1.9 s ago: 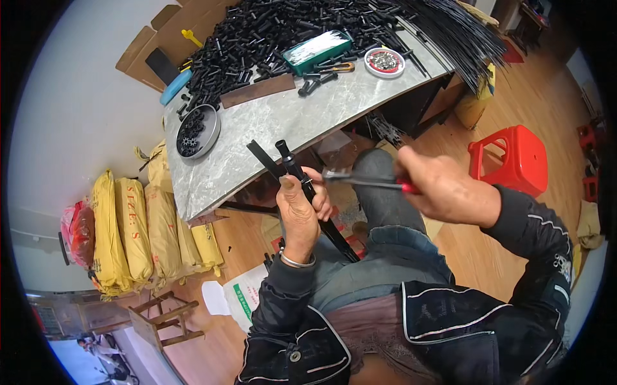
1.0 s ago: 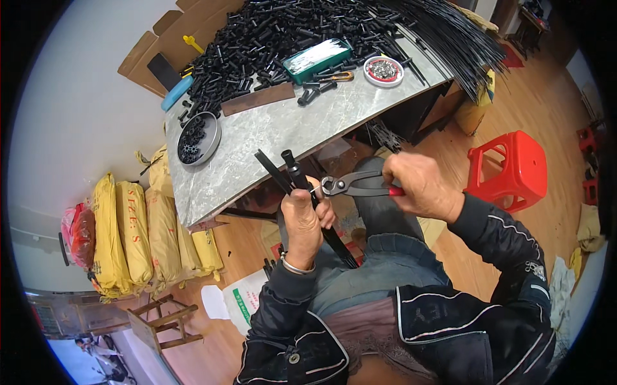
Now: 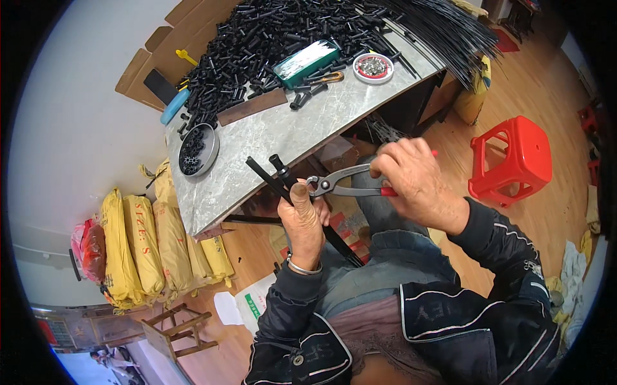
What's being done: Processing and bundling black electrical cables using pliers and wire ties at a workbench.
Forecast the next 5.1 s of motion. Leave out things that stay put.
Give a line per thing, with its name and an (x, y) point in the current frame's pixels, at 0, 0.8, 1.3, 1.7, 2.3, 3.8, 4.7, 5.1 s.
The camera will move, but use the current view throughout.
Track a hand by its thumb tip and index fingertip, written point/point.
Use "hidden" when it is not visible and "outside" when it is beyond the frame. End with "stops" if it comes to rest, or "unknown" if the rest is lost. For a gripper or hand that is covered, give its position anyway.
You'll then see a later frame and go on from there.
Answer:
red-handled pincer pliers: (367, 180) (369, 221) (371, 226) (374, 220) (379, 226) (368, 226) (370, 217) (353, 221)
bundle of long black rods: (313, 216) (315, 215) (314, 215) (311, 216) (313, 219) (306, 219) (313, 212) (307, 203)
left hand: (294, 184)/(312, 190) (294, 180)/(313, 190) (284, 186)/(318, 189) (286, 186)/(318, 191) (291, 194)/(323, 193) (282, 192)/(320, 197) (282, 182)/(326, 196) (277, 172)/(313, 188)
right hand: (393, 188)/(381, 172) (381, 247)/(372, 237) (381, 240)/(380, 240) (390, 232)/(381, 224) (397, 252)/(394, 248) (377, 239)/(365, 246) (372, 230)/(392, 242) (355, 227)/(378, 242)

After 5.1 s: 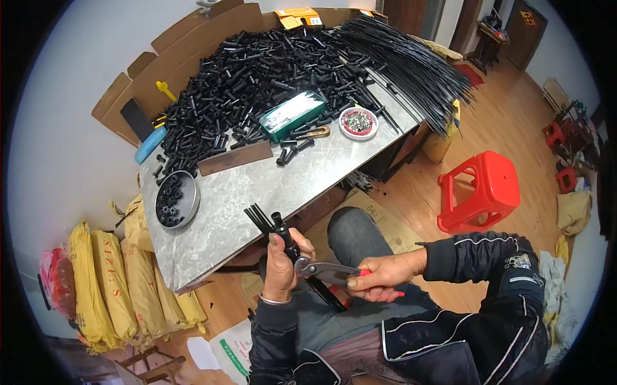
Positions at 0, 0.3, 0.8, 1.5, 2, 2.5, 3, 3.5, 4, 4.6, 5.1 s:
red-handled pincer pliers: (345, 276) (344, 165) (344, 118) (341, 160) (329, 204) (330, 208) (295, 214) (306, 226) (311, 231) (314, 228) (317, 235)
bundle of long black rods: (299, 262) (286, 257) (287, 254) (306, 256) (308, 270) (307, 272) (302, 271) (291, 270) (296, 270) stops
left hand: (269, 232)/(303, 246) (257, 223)/(285, 225) (258, 222)/(287, 224) (284, 228)/(306, 220) (285, 245)/(310, 232) (286, 248)/(303, 226) (280, 248)/(301, 245) (264, 245)/(287, 226) (271, 244)/(293, 227) stops
right hand: (348, 282)/(369, 292) (363, 165)/(355, 157) (359, 119)/(360, 116) (322, 168)/(319, 185) (311, 216)/(312, 225) (308, 215)/(296, 236) (292, 217)/(296, 215) (295, 240)/(292, 247) (297, 244)/(288, 243) (297, 244)/(294, 245) (297, 244)/(297, 248)

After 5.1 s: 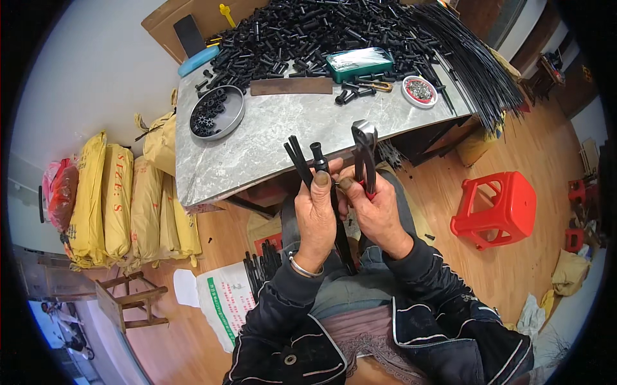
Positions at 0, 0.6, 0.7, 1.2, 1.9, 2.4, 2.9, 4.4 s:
red-handled pincer pliers: (365, 175) (366, 175) (367, 176) (371, 176) (373, 177) (365, 154) (369, 116) (412, 94)
bundle of long black rods: (334, 207) (335, 208) (336, 208) (337, 208) (337, 207) (327, 205) (314, 206) (332, 203)
left hand: (320, 172)/(337, 165) (320, 172)/(339, 166) (322, 172)/(340, 166) (324, 171)/(341, 166) (328, 171)/(346, 168) (307, 167)/(341, 170) (279, 162)/(323, 177) (308, 156)/(339, 174)
right hand: (344, 179)/(340, 185) (345, 178)/(340, 184) (346, 179)/(341, 185) (347, 180)/(342, 184) (350, 180)/(346, 187) (352, 155)/(356, 157) (366, 137)/(367, 133) (421, 114)/(418, 105)

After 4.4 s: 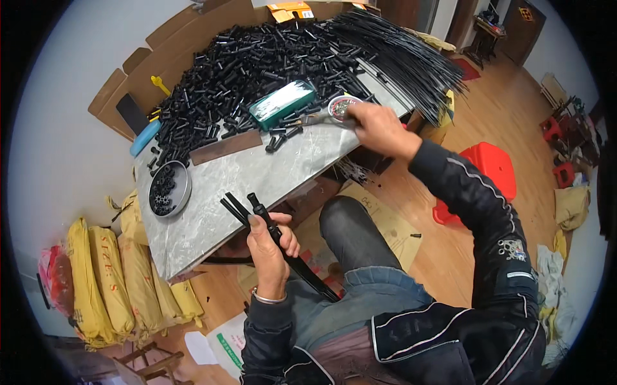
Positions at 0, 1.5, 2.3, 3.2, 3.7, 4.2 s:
red-handled pincer pliers: (337, 117) (317, 139) (306, 198) (285, 208) (290, 220) (296, 223)
bundle of long black rods: (283, 250) (296, 244) (286, 257) stops
left hand: (248, 216)/(284, 221) (270, 216)/(298, 211) (258, 229)/(291, 218) (259, 237)/(288, 231) (252, 233)/(276, 213) (256, 231)/(279, 215)
right hand: (352, 133)/(346, 126) (301, 155)/(304, 164) (291, 204)/(296, 214) (278, 211)/(278, 216) (278, 229)/(273, 232) (280, 233)/(275, 231)

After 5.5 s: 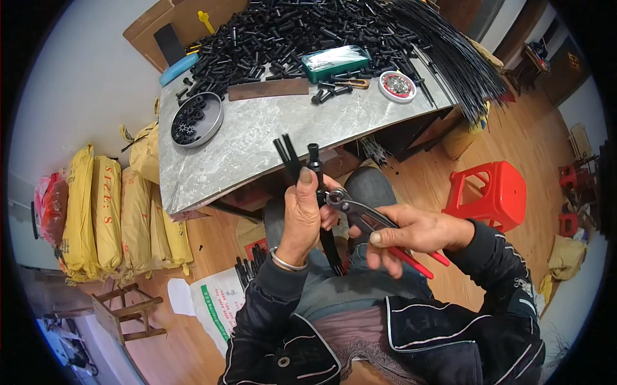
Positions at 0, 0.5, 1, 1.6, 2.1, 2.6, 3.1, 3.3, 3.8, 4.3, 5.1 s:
red-handled pincer pliers: (384, 229) (385, 244) (391, 226) (379, 212) (314, 119) (319, 118) stops
bundle of long black rods: (321, 210) (324, 213) (319, 209) (317, 210) (274, 194) (357, 199) (337, 190) (320, 201) (322, 216) (333, 236) (337, 222)
left hand: (301, 168)/(340, 195) (302, 171)/(339, 197) (295, 166)/(329, 189) (299, 166)/(332, 186) (240, 144)/(253, 160) (216, 202)/(248, 196) (355, 184)/(348, 172) (316, 180)/(322, 176) (287, 183)/(311, 185) (335, 236)/(333, 222) (323, 203)/(325, 198)
right hand: (372, 237)/(357, 237) (362, 247)/(352, 252) (367, 230)/(358, 229) (358, 223)/(358, 211) (294, 135)/(307, 117) (391, 191)/(373, 182) (327, 208)/(336, 201) (318, 212)/(327, 202) (308, 198)/(315, 199) (343, 202)/(333, 203) (328, 207)/(331, 197)

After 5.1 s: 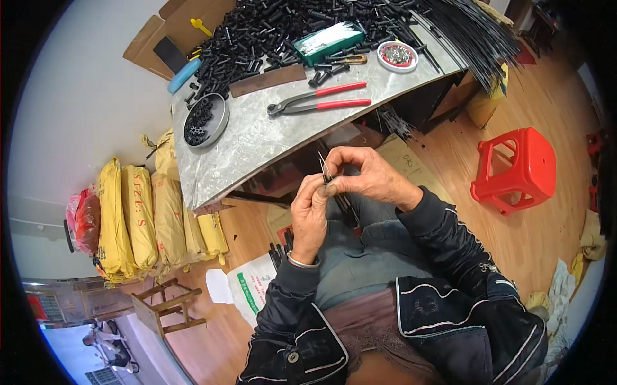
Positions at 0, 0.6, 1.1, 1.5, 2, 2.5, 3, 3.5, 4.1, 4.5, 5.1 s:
bundle of long black rods: (343, 204) (334, 201) (336, 198) (337, 201) (328, 207) (324, 189) (311, 178) (324, 177) (321, 185) (324, 187) (326, 183)
left hand: (328, 186)/(332, 180) (306, 167)/(314, 174) (294, 161)/(309, 169) (306, 155)/(315, 159) (318, 151)/(314, 163) (247, 129)/(249, 122) (220, 118)/(214, 116) (219, 127)/(218, 120) (281, 137)/(297, 136) (278, 143)/(293, 136) (281, 137)/(287, 136)
right hand: (330, 190)/(334, 180) (324, 166)/(325, 167) (324, 172)/(326, 179) (331, 170)/(331, 177) (319, 180)/(320, 169) (315, 178)/(318, 175) (302, 167)/(307, 163) (313, 165)/(317, 164) (300, 173)/(306, 173) stops

